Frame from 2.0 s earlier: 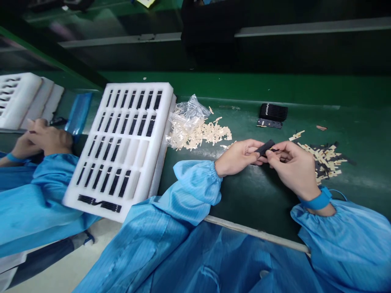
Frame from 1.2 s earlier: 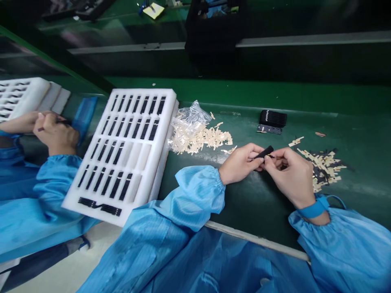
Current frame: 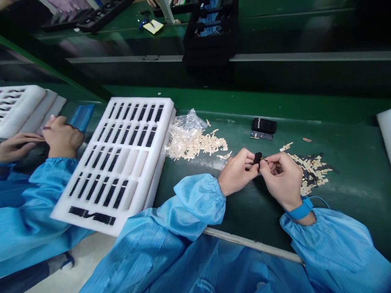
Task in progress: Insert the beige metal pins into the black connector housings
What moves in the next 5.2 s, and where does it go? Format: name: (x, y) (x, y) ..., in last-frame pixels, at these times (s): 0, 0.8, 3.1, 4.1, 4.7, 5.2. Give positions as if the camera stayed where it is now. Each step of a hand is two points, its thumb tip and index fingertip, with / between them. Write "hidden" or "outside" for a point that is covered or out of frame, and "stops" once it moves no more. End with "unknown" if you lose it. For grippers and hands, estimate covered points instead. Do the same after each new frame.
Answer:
left hand: (259, 167)/(256, 162) (262, 170)/(257, 164) (255, 161)/(247, 156) (267, 164)/(259, 161) (264, 166)/(262, 162) (262, 167)/(262, 161)
right hand: (263, 161)/(266, 166) (265, 162)/(269, 167) (264, 156)/(266, 157) (267, 157)/(270, 161) stops

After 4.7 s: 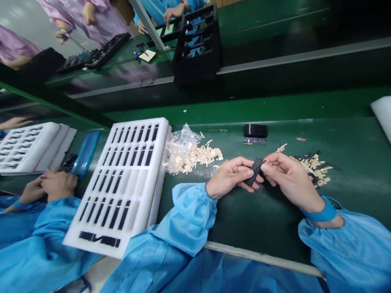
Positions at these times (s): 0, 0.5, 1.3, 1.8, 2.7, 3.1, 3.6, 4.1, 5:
black connector housing: (254, 171) (254, 172) (253, 174) (254, 175) (255, 174) (254, 174) (252, 173) (254, 187) (255, 176)
left hand: (256, 173)/(257, 168) (254, 174)/(256, 167) (254, 175)/(257, 170) (254, 175)/(259, 171) (255, 176)/(257, 169) (254, 175)/(257, 169) (251, 174)/(256, 168) (252, 182)/(257, 181) (254, 177)/(261, 173)
right hand: (260, 165)/(263, 167) (260, 170)/(262, 168) (267, 163)/(268, 165) (270, 164)/(271, 169) (268, 163)/(268, 167) (268, 162)/(269, 168) (273, 158)/(266, 159) (265, 172)/(257, 181) (265, 171)/(253, 164)

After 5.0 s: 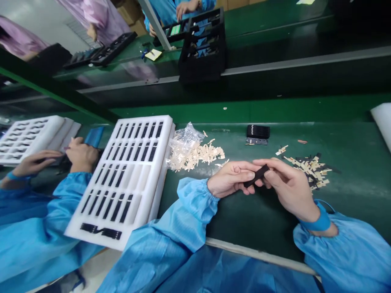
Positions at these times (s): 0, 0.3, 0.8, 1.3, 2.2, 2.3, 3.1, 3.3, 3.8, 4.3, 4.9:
black connector housing: (257, 175) (257, 170) (258, 166) (259, 169) hidden hidden hidden hidden hidden hidden hidden
black connector housing: (257, 142) (257, 142) (257, 142) (257, 142) (258, 154) (256, 154) (285, 139) (308, 134) (252, 166) (249, 159) (249, 160)
left hand: (255, 175)/(262, 172) (256, 171)/(262, 164) (259, 171)/(261, 162) (262, 172)/(262, 166) (244, 160)/(251, 155) (242, 160)/(248, 151) (269, 182)/(272, 163) (246, 166)/(235, 145) (250, 159)/(253, 161) (250, 161)/(244, 160) (250, 163)/(250, 158)
right hand: (266, 170)/(255, 163) (260, 171)/(254, 156) (266, 164)/(262, 160) (262, 164)/(262, 165) (261, 158)/(260, 153) (260, 158)/(259, 151) (285, 145)/(291, 146) (307, 138)/(312, 141) (265, 170)/(253, 167) (285, 151)/(285, 152) (286, 149)/(290, 148)

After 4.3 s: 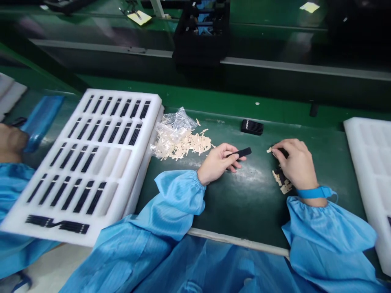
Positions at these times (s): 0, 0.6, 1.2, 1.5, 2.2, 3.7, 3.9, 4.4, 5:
black connector housing: (241, 153) (242, 154) (234, 152) (232, 157) (234, 161) (231, 161) (229, 158) (216, 148) (202, 143)
thin beige and black pin strip: (270, 150) (271, 146) (267, 146) (246, 157) (246, 156) (243, 160) (242, 160) (238, 148) (223, 136)
left hand: (242, 155)/(236, 154) (242, 157)/(242, 153) (239, 157)/(235, 153) (242, 159)/(241, 160) (243, 160)/(246, 156) (241, 164)/(240, 162) (241, 161)/(239, 161) (235, 148)/(232, 151) (223, 135)/(221, 139)
right hand: (273, 149)/(272, 150) (275, 147)/(278, 147) (272, 147)/(272, 147) (250, 157)/(250, 158) (246, 158)/(246, 159) (245, 162)/(244, 164) (245, 162)/(243, 163) (253, 155)/(252, 157) (230, 168)/(229, 164)

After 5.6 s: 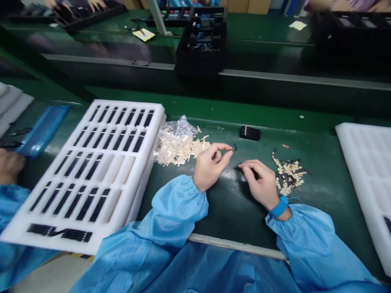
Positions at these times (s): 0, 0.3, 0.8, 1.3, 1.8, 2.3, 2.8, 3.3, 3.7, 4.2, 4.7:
black connector housing: (216, 155) (232, 170) (231, 162) (243, 163) stops
thin beige and black pin strip: (234, 147) (248, 167) (259, 160) (254, 164) (254, 163) (254, 163) (255, 164) (254, 164) (253, 165) (250, 162) (249, 162)
left hand: (232, 152)/(231, 149) (244, 167)/(241, 160) (238, 167)/(242, 157) (246, 169)/(248, 160) (248, 171)/(252, 162) (247, 170)/(252, 162) (247, 170)/(252, 162) (246, 171)/(252, 161) (250, 171)/(251, 164) (246, 163)/(245, 163) (244, 167)/(243, 162)
right hand: (245, 167)/(240, 170) (250, 164)/(248, 175) (253, 160)/(256, 164) (248, 165)/(252, 165) (246, 165)/(251, 166) (247, 166)/(250, 166) (248, 166)/(250, 166) (248, 166)/(250, 166) (247, 166)/(251, 167) (265, 159)/(273, 151) (250, 166)/(248, 159)

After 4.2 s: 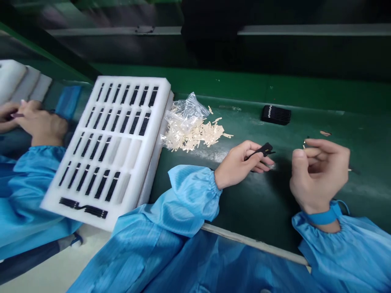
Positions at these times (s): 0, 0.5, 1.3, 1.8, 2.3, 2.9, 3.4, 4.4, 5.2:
black connector housing: (261, 151) (262, 152) (265, 154) (267, 155) (268, 156) (268, 156) (269, 158) (266, 164) (270, 168)
left hand: (266, 153)/(264, 153) (263, 158)/(261, 152) (272, 164)/(262, 157) (269, 163)/(262, 158) (262, 162)/(264, 156) (269, 161)/(265, 158) (275, 163)/(267, 160) (272, 164)/(265, 160) (272, 169)/(267, 164)
right hand: (295, 150)/(308, 140) (272, 157)/(270, 149) (271, 157)/(274, 159) (271, 158)/(274, 160) (271, 157)/(279, 152) (274, 155)/(278, 158) (275, 155)/(280, 160) (296, 154)/(293, 156) (290, 156)/(288, 161)

